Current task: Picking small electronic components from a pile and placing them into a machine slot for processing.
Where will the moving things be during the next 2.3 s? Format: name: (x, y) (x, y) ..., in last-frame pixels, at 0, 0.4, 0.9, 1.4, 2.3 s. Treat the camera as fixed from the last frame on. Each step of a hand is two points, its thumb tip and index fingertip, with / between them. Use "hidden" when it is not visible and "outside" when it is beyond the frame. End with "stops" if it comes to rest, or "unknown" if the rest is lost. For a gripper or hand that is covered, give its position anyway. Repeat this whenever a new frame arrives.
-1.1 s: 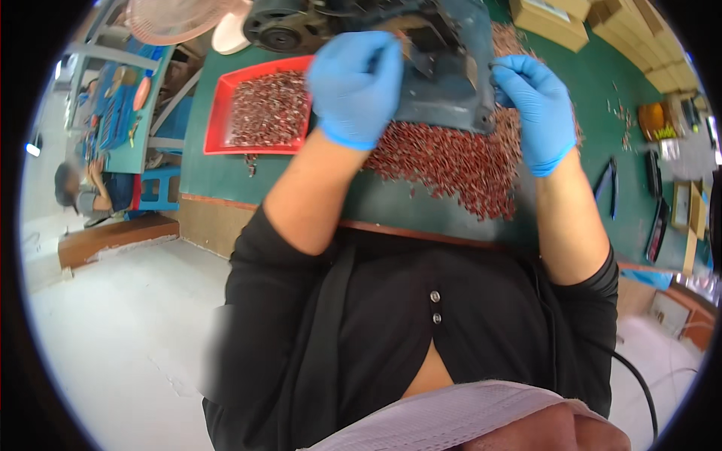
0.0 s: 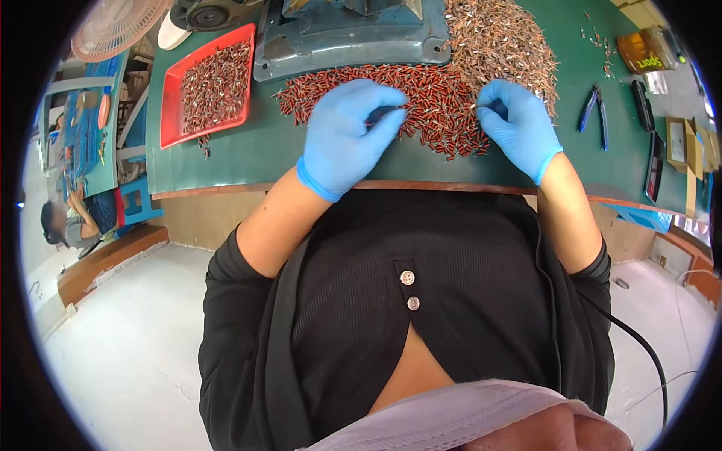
small red component with wire leads: (473, 107) (439, 133) hidden hidden (386, 133)
left hand: (400, 117)/(401, 104) (420, 139)/(428, 128) (367, 124)/(368, 116) (359, 149)/(349, 145) (383, 141)/(381, 122)
right hand: (482, 110)/(485, 107) (446, 138)/(435, 141) (426, 138)/(425, 128) (419, 150)/(414, 143) (415, 161)/(407, 152)

